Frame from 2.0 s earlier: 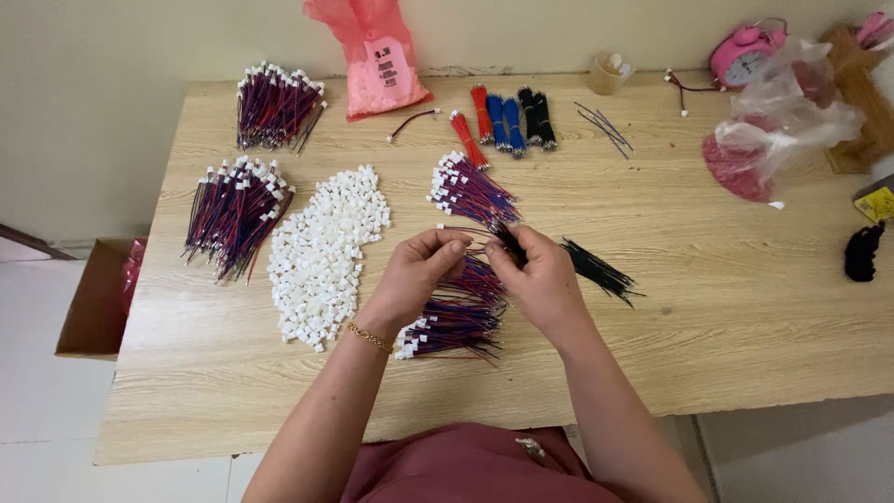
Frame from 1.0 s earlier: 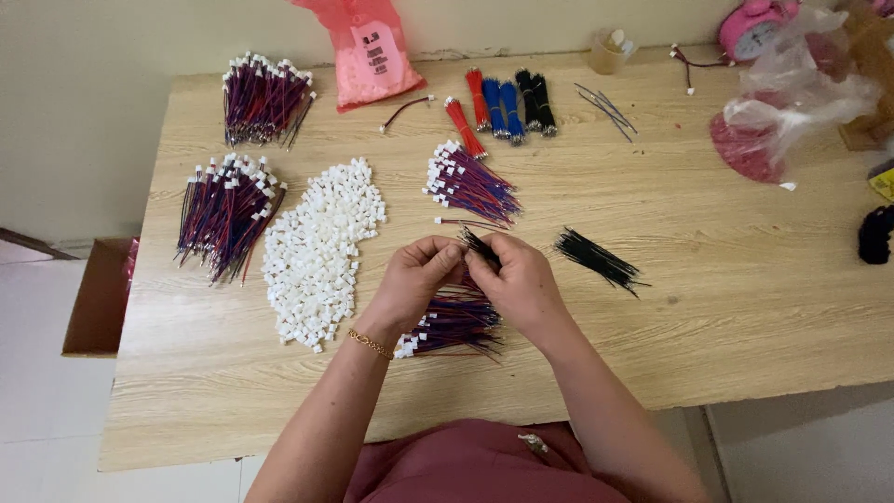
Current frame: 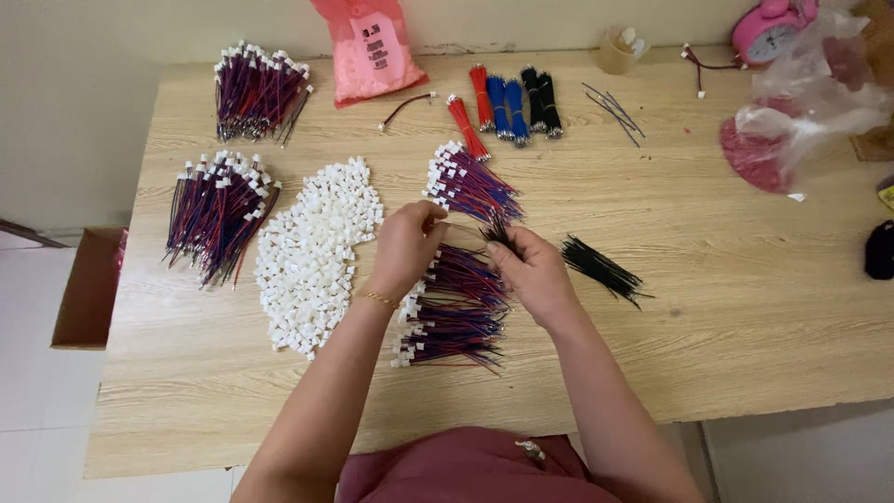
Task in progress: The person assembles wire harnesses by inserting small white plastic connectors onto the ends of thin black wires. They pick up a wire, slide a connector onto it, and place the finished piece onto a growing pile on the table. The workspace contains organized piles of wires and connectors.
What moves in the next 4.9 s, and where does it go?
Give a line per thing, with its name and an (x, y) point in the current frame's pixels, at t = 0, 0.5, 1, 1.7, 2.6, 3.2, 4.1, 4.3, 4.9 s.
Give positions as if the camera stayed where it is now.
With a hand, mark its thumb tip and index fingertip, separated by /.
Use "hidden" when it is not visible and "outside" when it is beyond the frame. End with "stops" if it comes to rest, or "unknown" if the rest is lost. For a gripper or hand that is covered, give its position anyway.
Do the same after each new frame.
bunch of black wires: (501, 236) (500, 257) (506, 257) (506, 254) (497, 247) (519, 223) (508, 225) (499, 234) (501, 260)
red and blue wire harness with white connector: (465, 229) (472, 256) (470, 257) (473, 256) (474, 255) (468, 252) hidden hidden hidden
red and blue wire harness with white connector: hidden hidden hidden hidden hidden hidden (470, 210) (469, 233) (473, 259)
left hand: (443, 228)/(444, 216) (459, 251)/(464, 244) (455, 252)/(465, 242) (459, 255)/(469, 245) (466, 252)/(472, 244) (446, 251)/(447, 244) (450, 206)/(449, 199) (456, 223)/(457, 213) (464, 255)/(467, 243)
right hand: (490, 246)/(489, 244) (478, 262)/(481, 251) (487, 262)/(485, 258) (487, 258)/(486, 258) (485, 255)/(494, 256) (509, 222)/(497, 232) (503, 228)/(499, 234) (493, 238)/(490, 245) (481, 263)/(480, 254)

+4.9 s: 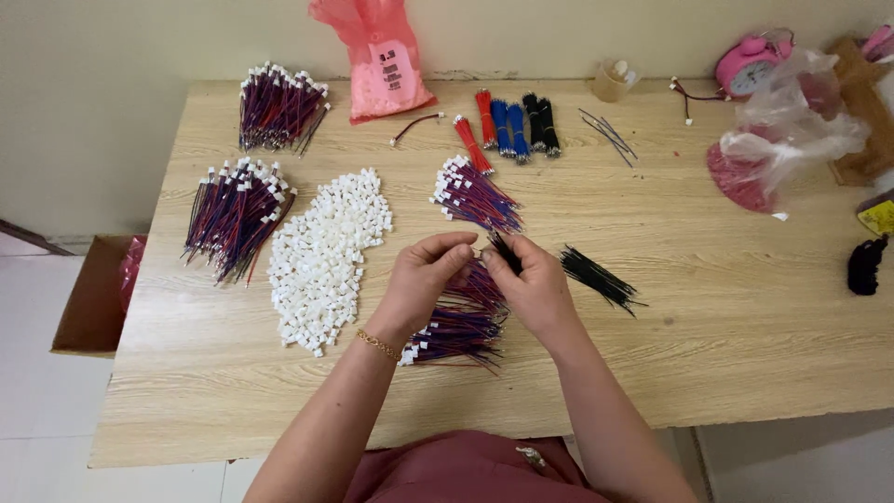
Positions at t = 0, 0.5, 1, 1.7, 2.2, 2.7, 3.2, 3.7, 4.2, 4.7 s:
bunch of black wires: (504, 251) (500, 254) (493, 256) (522, 215) (504, 219) (503, 232) (507, 250) stops
red and blue wire harness with white connector: hidden hidden hidden (468, 214) (470, 214) (484, 233) (481, 247) (473, 250) stops
left hand: (469, 249)/(472, 240) (460, 250)/(466, 240) (465, 257)/(472, 247) (453, 218)/(451, 208) (452, 215)/(449, 210) (476, 226)/(478, 215) (473, 246)/(477, 240) (460, 244)/(466, 229) (460, 246)/(466, 229) (465, 250)/(470, 237)
right hand: (486, 254)/(485, 246) (481, 255)/(482, 254) (480, 259)/(483, 260) (523, 219)/(517, 231) (503, 225)/(499, 225) (497, 234)/(494, 239) (489, 247)/(489, 244) (487, 248)/(485, 245) stops

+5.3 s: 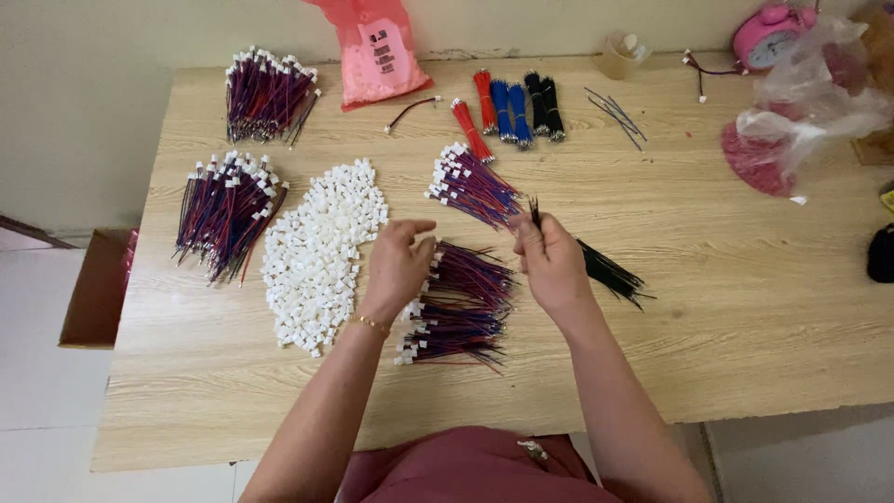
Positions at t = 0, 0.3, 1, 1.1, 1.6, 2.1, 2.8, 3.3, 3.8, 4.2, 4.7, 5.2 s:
bunch of black wires: (535, 215) (520, 217) (515, 239) (511, 242) (510, 262) (506, 264) (495, 261) (500, 237) (503, 218) (494, 228) (495, 252) (501, 263)
red and blue wire harness with white connector: hidden (469, 208) (473, 216) (471, 222) (478, 259) (471, 260) (473, 259) (470, 255) hidden hidden hidden hidden
red and blue wire harness with white connector: hidden hidden hidden hidden (453, 217) (453, 217) (453, 217) (453, 217) (461, 213) (462, 213) (476, 257) (472, 262)
left hand: (432, 239)/(432, 225) (450, 208)/(449, 197) (446, 210)/(453, 204) (444, 217)/(452, 209) (468, 259)/(472, 250) (459, 252)/(465, 240) (465, 258)/(468, 248) (451, 251)/(457, 241) (430, 200)/(435, 198) (431, 205)/(437, 196) (470, 248)/(471, 241) (462, 251)/(466, 248)
right hand: (525, 220)/(512, 227) (512, 223)/(511, 234) (496, 237)/(498, 235) (494, 242)/(493, 239) (487, 265)/(488, 253) (481, 264)/(479, 258) (481, 265)/(483, 260) (493, 244)/(482, 247) (509, 226)/(500, 230) (492, 235)/(488, 235) (485, 256)/(483, 250) (483, 261)/(483, 259)

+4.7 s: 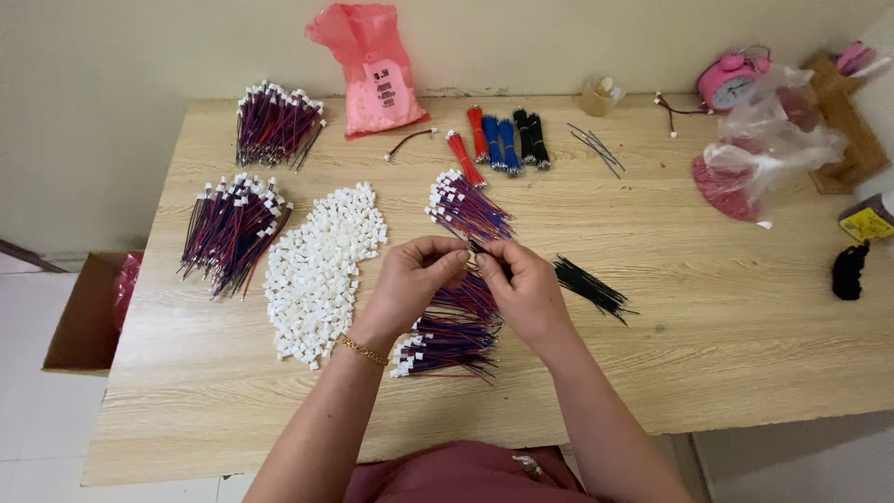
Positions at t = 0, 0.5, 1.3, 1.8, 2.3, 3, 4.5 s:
bunch of black wires: (489, 256) (495, 264) (494, 263) (491, 261) (485, 260) (507, 225) (506, 261)
red and blue wire harness with white connector: hidden hidden hidden hidden hidden (460, 214) (469, 265)
left hand: (466, 253)/(467, 248) (459, 256)/(462, 255) (454, 258)/(461, 251) (459, 261)/(464, 254) (460, 267)/(465, 263) (442, 204)/(434, 192) (455, 267)/(456, 262)
right hand: (480, 259)/(478, 254) (479, 262)/(478, 262) (477, 268)/(481, 265) (475, 268)/(483, 266) (469, 273)/(472, 273) (509, 231)/(500, 240) (493, 257)/(487, 257)

